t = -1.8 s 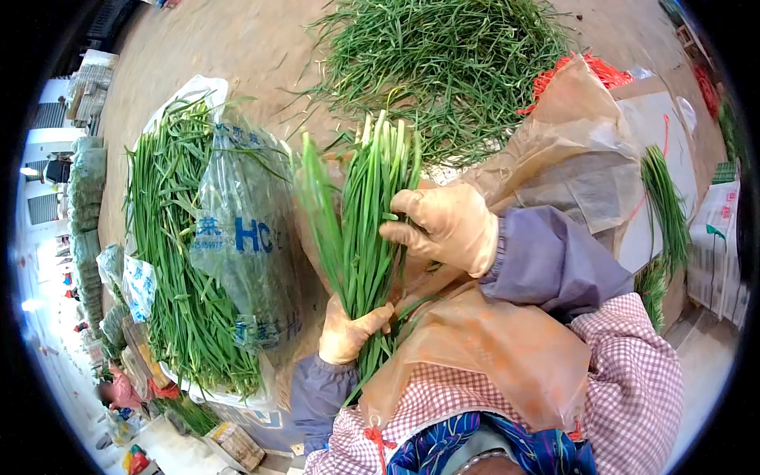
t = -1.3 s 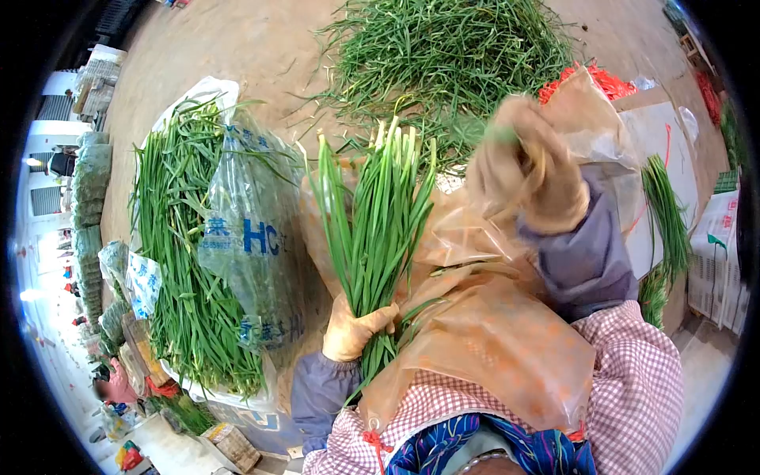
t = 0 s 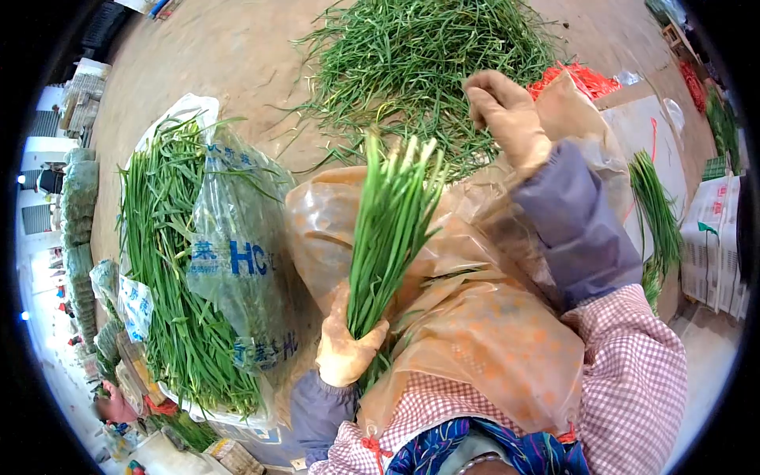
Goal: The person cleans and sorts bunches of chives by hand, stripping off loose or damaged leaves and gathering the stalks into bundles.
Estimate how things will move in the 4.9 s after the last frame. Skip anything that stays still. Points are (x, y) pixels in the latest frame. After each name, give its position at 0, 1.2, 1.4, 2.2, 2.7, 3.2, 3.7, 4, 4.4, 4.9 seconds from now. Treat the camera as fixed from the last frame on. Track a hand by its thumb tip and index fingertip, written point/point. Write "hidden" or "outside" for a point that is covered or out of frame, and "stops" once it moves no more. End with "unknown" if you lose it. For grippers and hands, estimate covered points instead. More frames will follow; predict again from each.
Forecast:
bunch of green chives: (385, 237) (428, 249) (423, 249) (418, 270) (408, 261) (406, 263) (410, 262) (413, 261) (426, 256) (409, 252)
left hand: (381, 321)/(360, 276) (397, 270)/(423, 239) (416, 281)/(416, 231) (393, 263)/(408, 241) (373, 262)/(389, 242) (370, 256)/(395, 240) (399, 272)/(399, 242) (381, 262)/(404, 243) (418, 294)/(416, 244) (391, 270)/(408, 243)
right hand: (465, 95)/(460, 95) (516, 149)/(463, 161) (507, 182)/(451, 181) (414, 228)/(414, 198) (479, 131)/(472, 114) (423, 223)/(409, 207) (433, 225)/(412, 218) (421, 214)/(412, 200) (517, 52)/(520, 44) (442, 225)/(439, 208)

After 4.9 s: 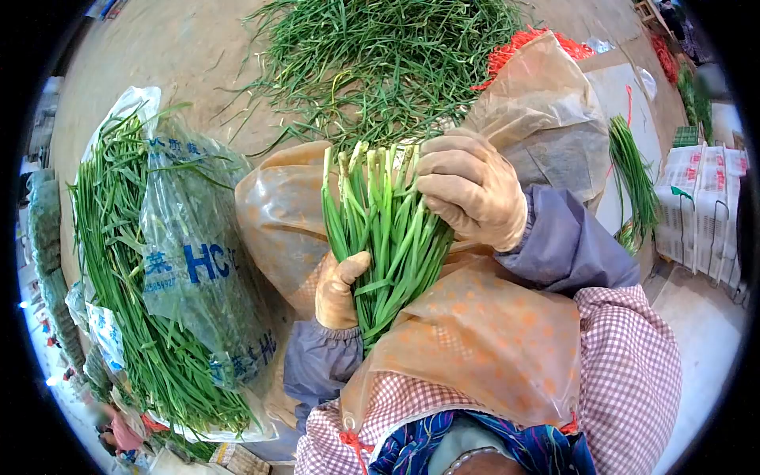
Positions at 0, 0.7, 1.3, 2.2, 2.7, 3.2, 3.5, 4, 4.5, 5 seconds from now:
bunch of green chives: (386, 235) (388, 241) (395, 237) (394, 237) (400, 241) (417, 245) (409, 250) (394, 240) (408, 246) (392, 250)
left hand: (367, 257)/(381, 223) (383, 263)/(380, 223) (368, 260)/(379, 224) (359, 256)/(375, 234) (394, 270)/(379, 229) (430, 255)/(421, 202) (416, 243)/(409, 207) (365, 229)/(380, 203) (409, 260)/(414, 217) (394, 259)/(410, 227)
right hand: (423, 202)/(419, 183) (411, 206)/(391, 186) (476, 35)/(478, 16) (476, 35)/(459, 43) (437, 181)/(386, 153) (421, 176)/(410, 131) (385, 176)/(390, 155) (465, 139)/(426, 142) (413, 198)/(396, 154) (461, 79)/(454, 98)

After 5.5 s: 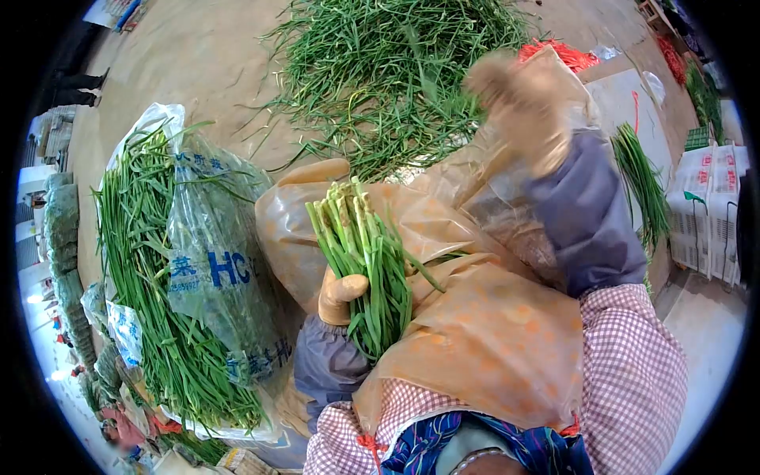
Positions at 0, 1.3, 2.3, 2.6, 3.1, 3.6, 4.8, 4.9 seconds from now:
bunch of green chives: (368, 267) (397, 257) (399, 254) (397, 251) (398, 258) (457, 111) (453, 98) (456, 100)
left hand: (359, 280)/(385, 242) (388, 262)/(416, 233) (376, 237)/(411, 225) (368, 244)/(410, 228) (405, 259)/(411, 223) (381, 245)/(380, 201) (360, 202)/(364, 156) (414, 206)/(418, 161)
right hand: (486, 80)/(482, 70) (408, 121)/(407, 125) (370, 156)/(370, 147) (476, 98)/(461, 91) (365, 216)/(340, 170) outside (514, 13)/(512, 13) (511, 14)/(508, 14)

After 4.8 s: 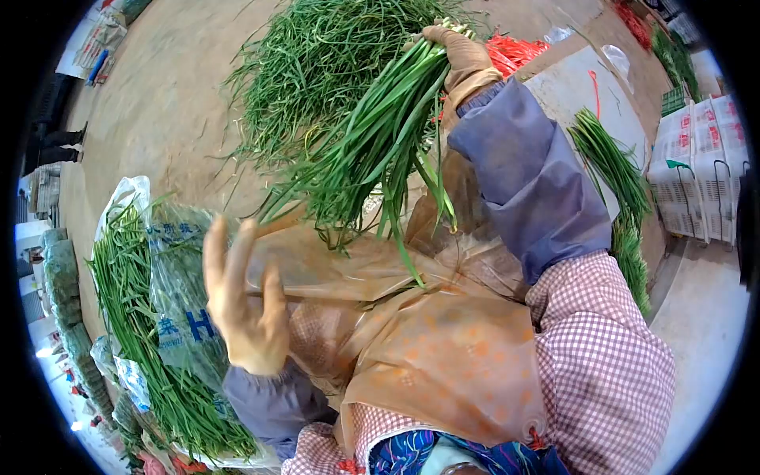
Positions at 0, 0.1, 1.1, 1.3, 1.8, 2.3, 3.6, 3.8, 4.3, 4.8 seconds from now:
bunch of green chives: (378, 133) (381, 135) (412, 120) (414, 129) (432, 107) (453, 117) (647, 189) (615, 174) (590, 125) hidden
left hand: (277, 270)/(270, 232) (309, 274)/(303, 236) (347, 214)/(343, 191) (372, 220)/(369, 212) (262, 231)/(244, 199) (407, 153)/(345, 113) (485, 257)/(496, 214) (467, 271)/(470, 225) (437, 285)/(431, 234) (84, 330)/(73, 312)
right hand: (426, 26)/(425, 26) (422, 29)/(421, 29) (421, 23)/(408, 9) (445, 13)/outside outside (389, 93)/(416, 44) (631, 183)/(641, 142) (586, 186)/(606, 137) (589, 142)/(599, 114) (316, 121)/(292, 89)

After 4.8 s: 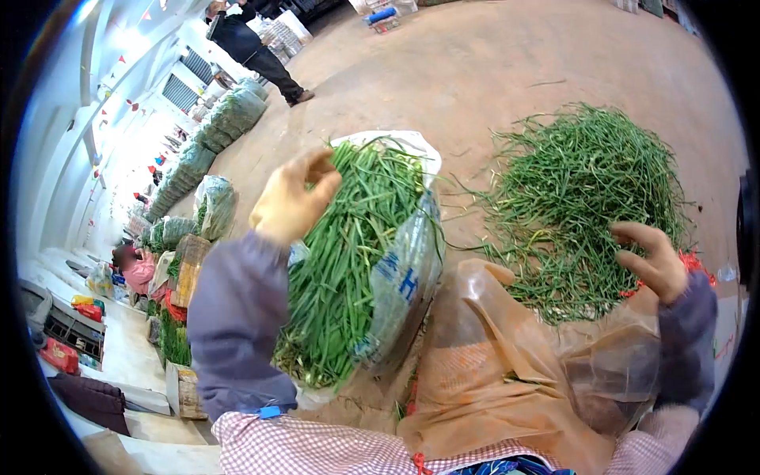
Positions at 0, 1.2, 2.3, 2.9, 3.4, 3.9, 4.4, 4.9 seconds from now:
bunch of green chives: hidden (335, 181) (324, 172) (329, 196) (486, 251) (503, 338) (519, 351) (532, 335)
left hand: (340, 183)/(333, 160) (339, 172)/(330, 164) (331, 178)/(316, 155) (319, 171)/(332, 159) (356, 199)/(367, 191) (562, 311)/(561, 254) (509, 371)/(503, 319) (562, 314)/(560, 311)
right hand: (626, 257)/(621, 227) (368, 132)/(370, 132) (299, 139)/(305, 129) (331, 172)/(343, 150) (598, 187)/(593, 178) (582, 248)/(575, 243) (565, 267)/(559, 261) (580, 260)/(565, 263)

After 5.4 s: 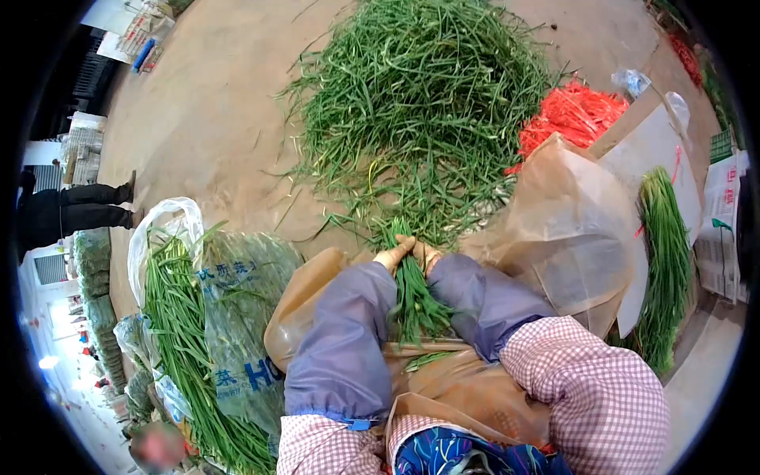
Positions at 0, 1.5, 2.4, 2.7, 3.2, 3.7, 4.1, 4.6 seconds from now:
bunch of green chives: (412, 285) (329, 398) (339, 399) (342, 391) (346, 384) (342, 387) (361, 392) (346, 372)
left hand: (410, 235)/(418, 246) (352, 441)/(355, 391) (358, 441)/(370, 390) (363, 439)/(375, 388) (370, 432)/(379, 381) (371, 435)/(377, 389) (388, 418)/(380, 395) (368, 411)/(345, 386)
right hand: (399, 234)/(388, 244) (404, 234)/(400, 198) (359, 332)/(344, 315) (393, 272)/(388, 251) (411, 252)/(409, 237) (406, 249)/(399, 229) (349, 322)/(321, 313) (402, 362)/(365, 311)

